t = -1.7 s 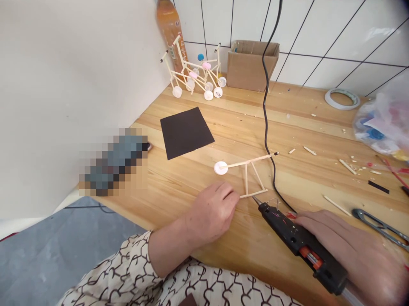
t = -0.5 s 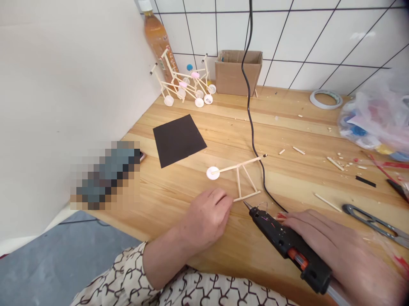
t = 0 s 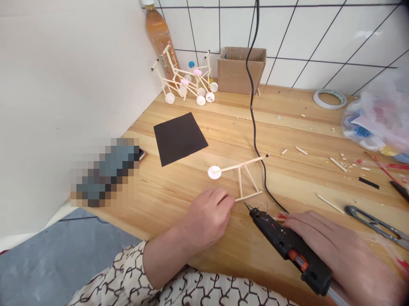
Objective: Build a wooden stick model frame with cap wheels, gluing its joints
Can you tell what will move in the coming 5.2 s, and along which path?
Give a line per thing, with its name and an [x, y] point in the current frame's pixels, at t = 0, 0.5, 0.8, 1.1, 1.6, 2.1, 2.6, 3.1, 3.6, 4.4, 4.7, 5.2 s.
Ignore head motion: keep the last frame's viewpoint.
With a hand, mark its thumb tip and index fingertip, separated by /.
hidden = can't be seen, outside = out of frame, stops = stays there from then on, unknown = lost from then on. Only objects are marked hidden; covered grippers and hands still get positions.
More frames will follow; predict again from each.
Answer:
right hand: [301, 251]/[278, 231] [304, 250]/[281, 229] [304, 241]/[282, 227] [304, 239]/[282, 226] [304, 247]/[282, 230] [304, 249]/[280, 229] [304, 247]/[281, 229] [302, 251]/[279, 227] [304, 253]/[280, 226] [300, 249]/[277, 228] [297, 251]/[276, 229] [298, 247]/[277, 227]

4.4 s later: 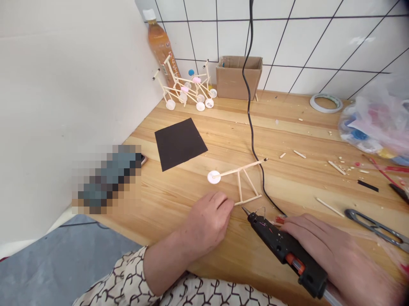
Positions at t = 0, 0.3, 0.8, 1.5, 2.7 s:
right hand: [300, 254]/[277, 233] [297, 256]/[276, 233] [297, 251]/[276, 231] [297, 249]/[276, 231] [294, 251]/[278, 241]

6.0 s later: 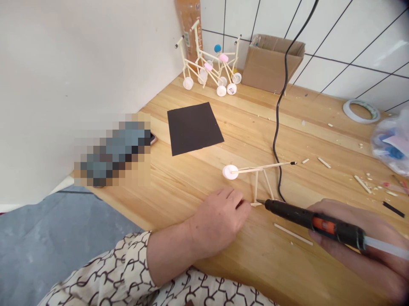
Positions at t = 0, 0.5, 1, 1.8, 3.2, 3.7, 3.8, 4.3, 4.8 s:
black hot glue gun: hidden [312, 223] [316, 222] [321, 221] hidden [316, 228] [316, 226] stops

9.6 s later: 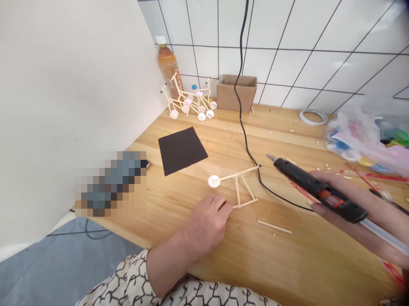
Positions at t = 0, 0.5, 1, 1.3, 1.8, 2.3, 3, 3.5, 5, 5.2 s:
black hot glue gun: hidden [301, 166] [294, 162] [291, 154] [283, 140] [283, 141] [287, 143] stops
thin wooden stick: [235, 207] [234, 208] [228, 213] [228, 213] [228, 213] [228, 213] [228, 213] [228, 213] [229, 210] [228, 209]
left hand: [226, 210]/[230, 214] [229, 210]/[232, 213] [217, 199]/[223, 196] [218, 199]/[224, 197] [219, 200]/[225, 198] [220, 199]/[226, 197] outside [301, 286]/[298, 275] [220, 210]/[223, 213] [221, 210]/[223, 213]

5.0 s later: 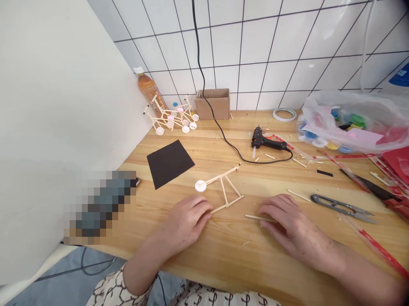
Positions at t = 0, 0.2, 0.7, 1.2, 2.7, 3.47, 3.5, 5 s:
right hand: [265, 221]/[259, 219] [257, 208]/[250, 209] [241, 198]/[236, 201] stops

